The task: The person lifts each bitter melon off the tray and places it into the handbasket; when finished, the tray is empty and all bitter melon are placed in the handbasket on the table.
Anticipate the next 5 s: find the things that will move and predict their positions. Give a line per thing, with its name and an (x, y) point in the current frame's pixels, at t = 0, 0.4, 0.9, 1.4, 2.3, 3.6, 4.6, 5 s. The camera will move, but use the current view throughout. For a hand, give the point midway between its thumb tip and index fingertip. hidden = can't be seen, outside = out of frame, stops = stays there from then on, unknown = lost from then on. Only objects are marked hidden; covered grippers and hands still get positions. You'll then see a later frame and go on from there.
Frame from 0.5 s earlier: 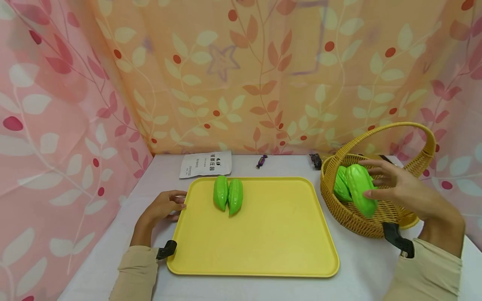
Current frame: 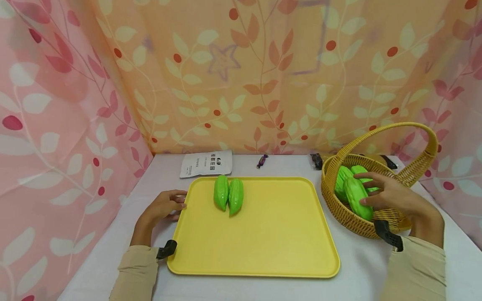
green bitter melon: (359, 199) (356, 202) (352, 206) stops
right hand: (357, 190) (355, 195) (355, 193) (354, 191) (351, 170) (253, 185) (235, 185) (233, 187)

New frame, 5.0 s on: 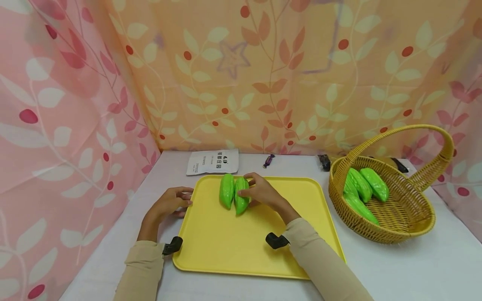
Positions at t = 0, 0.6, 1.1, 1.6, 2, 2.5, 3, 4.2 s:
green bitter melon: (242, 196) (247, 198) (262, 203) (286, 211) (319, 209) (355, 203) (373, 197) (380, 207)
right hand: (239, 186) (245, 186) (260, 191) (285, 200) (316, 196) (355, 188) (375, 184) (380, 198)

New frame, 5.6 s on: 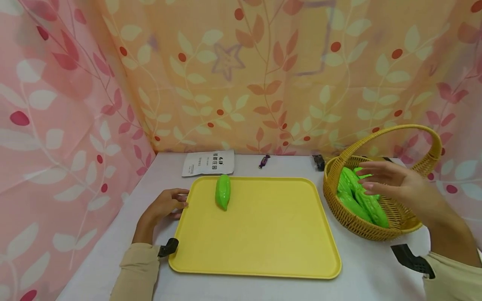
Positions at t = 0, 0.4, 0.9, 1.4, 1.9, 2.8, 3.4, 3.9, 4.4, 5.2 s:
green bitter melon: (223, 191) (223, 191) (223, 191) (223, 191) (223, 191) (223, 191) (224, 192) (235, 195) (254, 199) (290, 205)
right hand: (363, 177) (324, 184) (286, 184) (254, 186) (236, 189) (223, 184) (222, 183) (232, 186) (252, 191) (287, 195)

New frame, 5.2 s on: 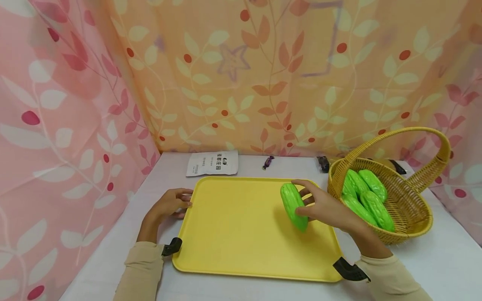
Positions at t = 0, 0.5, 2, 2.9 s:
green bitter melon: (294, 207) (321, 206) (396, 198) (397, 205)
right hand: (291, 196) (319, 193) (395, 185) (401, 195)

